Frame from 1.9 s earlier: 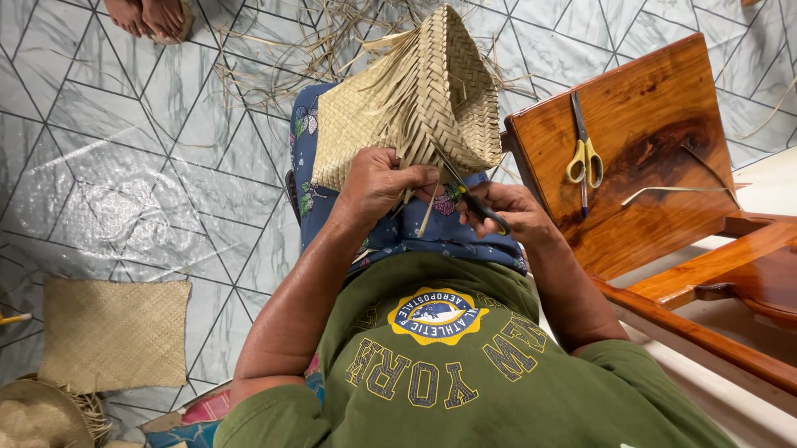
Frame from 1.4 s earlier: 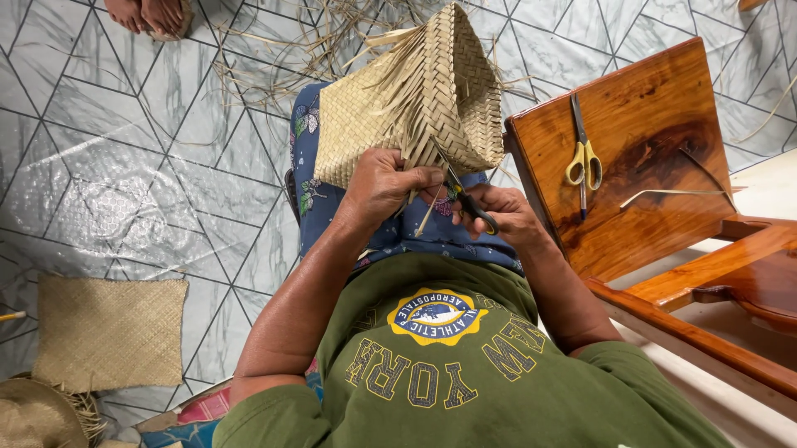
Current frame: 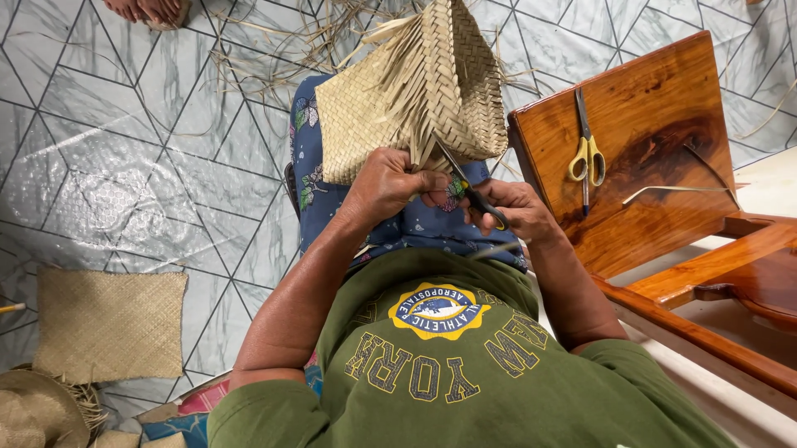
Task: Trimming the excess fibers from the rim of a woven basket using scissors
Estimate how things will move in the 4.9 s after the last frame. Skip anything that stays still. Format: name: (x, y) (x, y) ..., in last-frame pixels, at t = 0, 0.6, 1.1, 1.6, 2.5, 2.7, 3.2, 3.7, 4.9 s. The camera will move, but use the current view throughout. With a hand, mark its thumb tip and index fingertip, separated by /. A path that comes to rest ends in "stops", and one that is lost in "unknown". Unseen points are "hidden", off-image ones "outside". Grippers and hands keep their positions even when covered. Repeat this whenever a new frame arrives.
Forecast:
woven straw basket: (413, 97) (421, 101) (421, 101) (421, 101) (431, 93) (430, 91) (426, 89) stops
black-handled scissors: (467, 188) (466, 189) (461, 190) (457, 196) (450, 194) (451, 193) (447, 193) (446, 190) (447, 180)
left hand: (453, 178)/(443, 191) (434, 244)/(431, 251) (515, 116)/(508, 54) (400, 130)/(427, 174) (434, 153)/(427, 153) (431, 155)/(426, 154) (425, 153)/(420, 152) (415, 149)/(411, 150) (421, 147)/(418, 150)
right hand: (483, 222)/(469, 211) (479, 221)/(467, 210) (474, 222)/(458, 206) (471, 230)/(457, 213) (458, 228)/(444, 209) (459, 227)/(445, 209) (462, 229)/(443, 204) (466, 226)/(444, 205) (461, 212)/(445, 195)

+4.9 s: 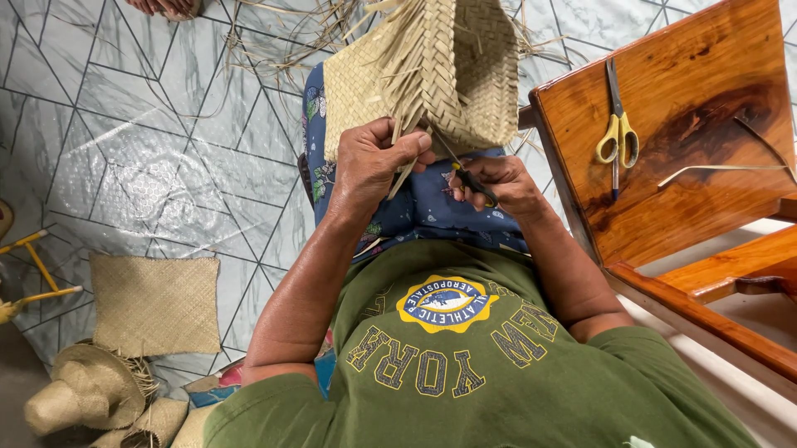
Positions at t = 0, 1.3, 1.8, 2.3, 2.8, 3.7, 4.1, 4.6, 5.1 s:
woven straw basket: (426, 77) (396, 92) (335, 61) (308, 49) (304, 35) (282, 89) (284, 88) (294, 87) (298, 79)
black-handled scissors: (458, 169) (504, 15) (579, 23) (453, 136) (421, 165) (341, 124) (344, 123) (383, 115) (424, 101)
left hand: (427, 137)/(424, 140) (447, 38)/(416, 61) (292, 73)/(289, 70) (223, 50)/(233, 6) (209, 23)/outside (277, 137)/(269, 61) (288, 141)/(282, 64) (269, 142)/(279, 66) (213, 54)/(248, 20)
right hand: (473, 202)/(456, 185) (489, 60)/(470, 32) (543, 75)/(526, 33) (443, 171)/(435, 148) (417, 189)/(420, 165) (355, 160)/(347, 114) (362, 157)/(351, 114) (378, 138)/(373, 106) (418, 146)/(416, 110)

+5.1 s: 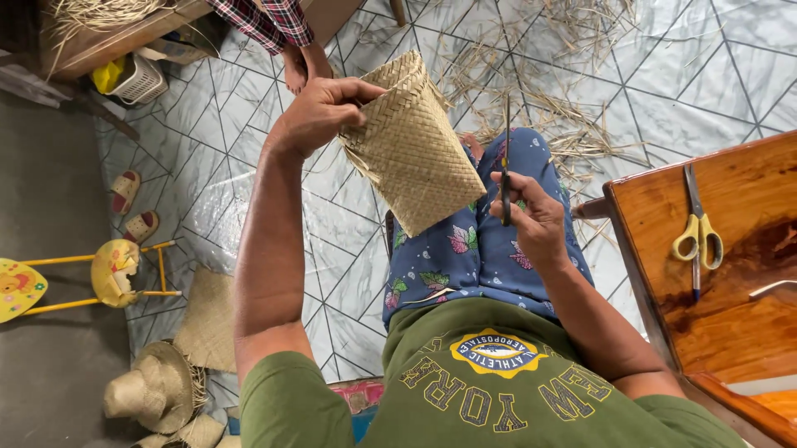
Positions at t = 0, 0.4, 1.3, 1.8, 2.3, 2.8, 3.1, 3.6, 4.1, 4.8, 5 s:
woven straw basket: (411, 142) (421, 148) (484, 150) (484, 169) (480, 174) (482, 173) (484, 167) (503, 160) (510, 165) (520, 164) (519, 164)
black-handled scissors: (506, 169) (523, 163) (599, 174) (572, 228) (564, 229) (561, 230) (575, 216) (553, 279) (543, 266) (533, 256) (530, 258)
left hand: (362, 118)/(388, 101) (421, 128)/(414, 130) (462, 214)/(464, 208) (462, 227)/(475, 239) (462, 231)/(497, 249) (476, 232)/(493, 247) (504, 235)/(506, 240) (509, 224)/(507, 228) (525, 228)/(522, 237) stops
right hand: (495, 204)/(497, 176) (507, 192)/(512, 163) (566, 213)/(570, 167) (560, 263)/(554, 213) (559, 265)/(550, 216) (563, 262)/(552, 217) (581, 241)/(567, 196) (565, 311)/(555, 292) (546, 302)/(537, 289) (536, 286)/(529, 278) (531, 288)/(523, 280)

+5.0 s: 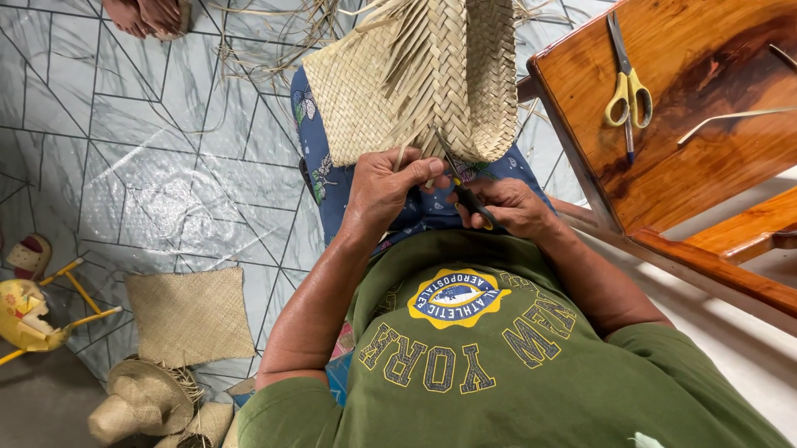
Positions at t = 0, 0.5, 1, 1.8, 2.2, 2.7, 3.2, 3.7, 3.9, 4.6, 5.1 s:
woven straw basket: (417, 80) (417, 81) (419, 79) (398, 84) (378, 76) (390, 94) (385, 85) stops
black-handled scissors: (460, 185) (453, 183) (452, 184) (510, 141) (502, 139) (522, 111) (514, 116) (516, 105) (517, 182) (454, 180) (449, 173)
left hand: (442, 161)/(439, 174) (438, 163)/(435, 175) (439, 163)/(439, 171) (432, 212)/(429, 219) (427, 190)/(430, 168) (418, 194)/(355, 161) (396, 190)/(388, 174) (396, 157)/(400, 158) (398, 150)/(400, 149) (408, 154)/(409, 158) (411, 155)/(409, 160)
right hand: (467, 220)/(457, 211) (463, 220)/(450, 211) (462, 224)/(449, 204) (478, 194)/(480, 136) (480, 205)/(473, 139) (498, 174)/(485, 107) (494, 180)/(485, 111) (504, 170)/(491, 94) (508, 224)/(489, 169) (478, 217)/(461, 205) (468, 208)/(451, 192)

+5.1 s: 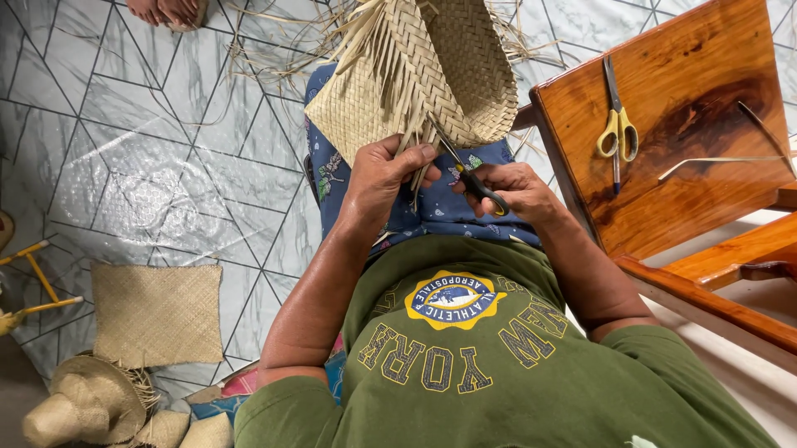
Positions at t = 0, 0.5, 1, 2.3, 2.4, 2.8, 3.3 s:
woven straw basket: (413, 77) (414, 76) (418, 74) (407, 95) (408, 96) (407, 142) (426, 90)
black-handled scissors: (464, 173) (461, 175) (455, 176) (500, 151) (493, 157) (521, 155) (552, 123)
left hand: (434, 149)/(430, 155) (429, 152)/(427, 154) (429, 149)/(426, 154) (437, 269)/(441, 264) (456, 285)/(461, 280) (483, 93)/(474, 61) (425, 182)/(422, 187)
right hand: (481, 207)/(463, 193) (480, 206)/(460, 195) (468, 208)/(456, 199) (472, 197)/(478, 147) (470, 206)/(474, 155) (500, 197)/(501, 148) (520, 163)/(516, 130)

